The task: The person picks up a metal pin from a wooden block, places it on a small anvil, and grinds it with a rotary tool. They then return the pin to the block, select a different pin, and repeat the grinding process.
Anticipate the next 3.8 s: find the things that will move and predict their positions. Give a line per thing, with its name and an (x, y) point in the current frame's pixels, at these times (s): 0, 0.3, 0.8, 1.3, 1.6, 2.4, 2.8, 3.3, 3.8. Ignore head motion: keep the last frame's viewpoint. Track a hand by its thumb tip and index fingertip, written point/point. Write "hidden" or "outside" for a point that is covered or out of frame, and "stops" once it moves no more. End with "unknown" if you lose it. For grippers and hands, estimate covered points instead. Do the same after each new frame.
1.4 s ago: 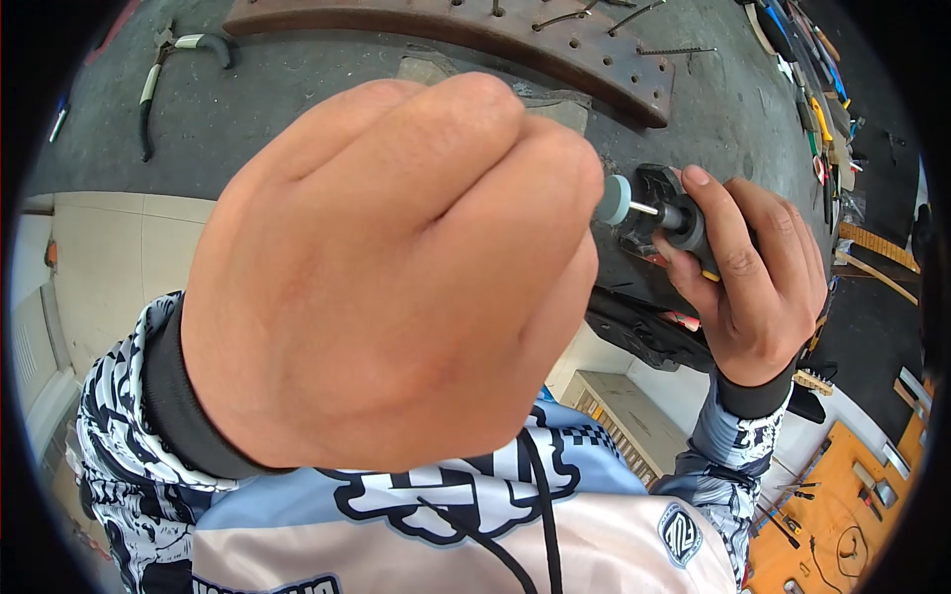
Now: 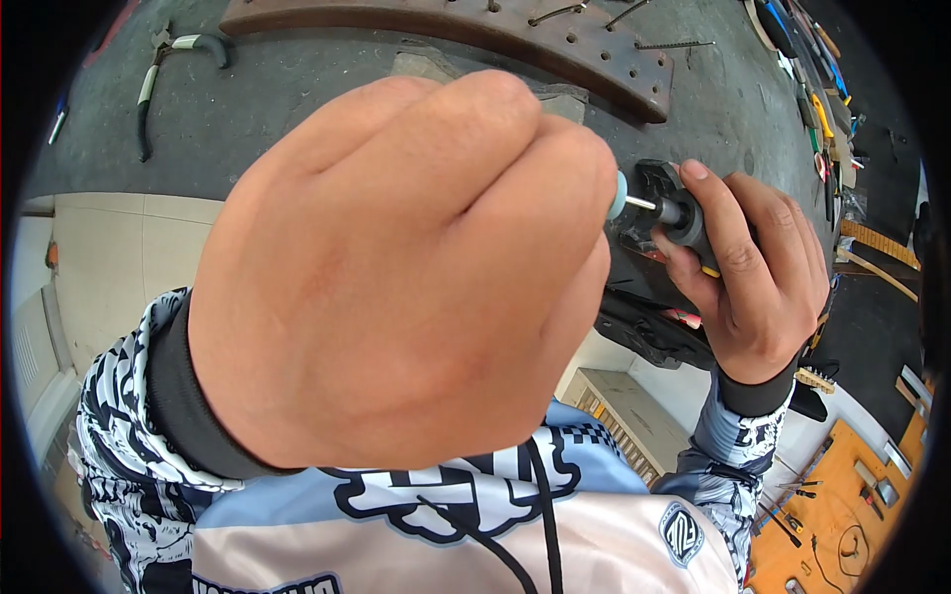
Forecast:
left hand: (469, 211)/(531, 165) (474, 219)/(534, 170) (452, 232)/(514, 167) (440, 246)/(507, 169) (452, 232)/(517, 171) (473, 216)/(530, 175) (462, 208)/(520, 169) (459, 206)/(520, 169) (471, 210)/(528, 174)

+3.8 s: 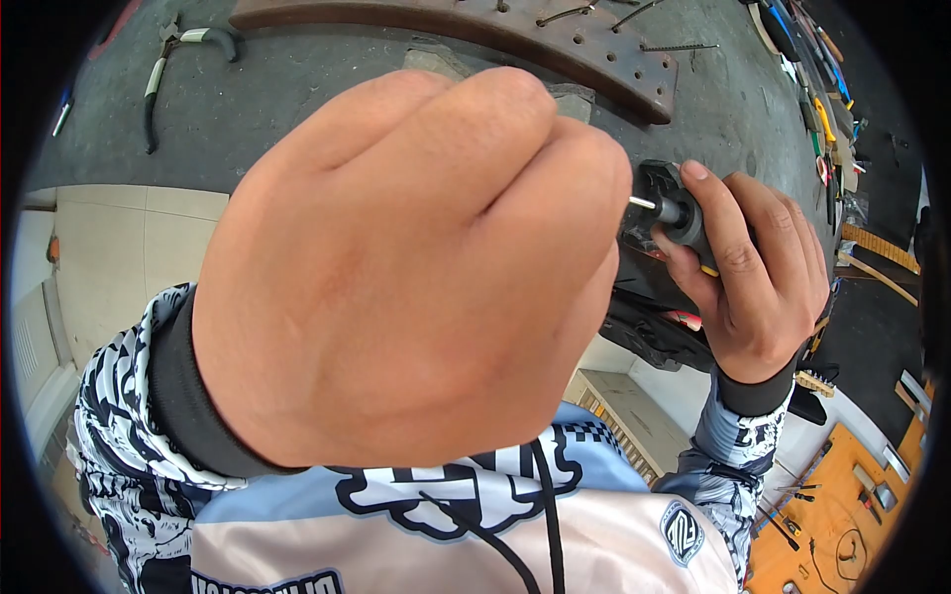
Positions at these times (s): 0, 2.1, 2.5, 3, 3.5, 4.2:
left hand: (479, 206)/(537, 171) (463, 215)/(523, 166) (436, 245)/(505, 164) (462, 219)/(521, 166) (460, 228)/(526, 168) (441, 242)/(510, 166)

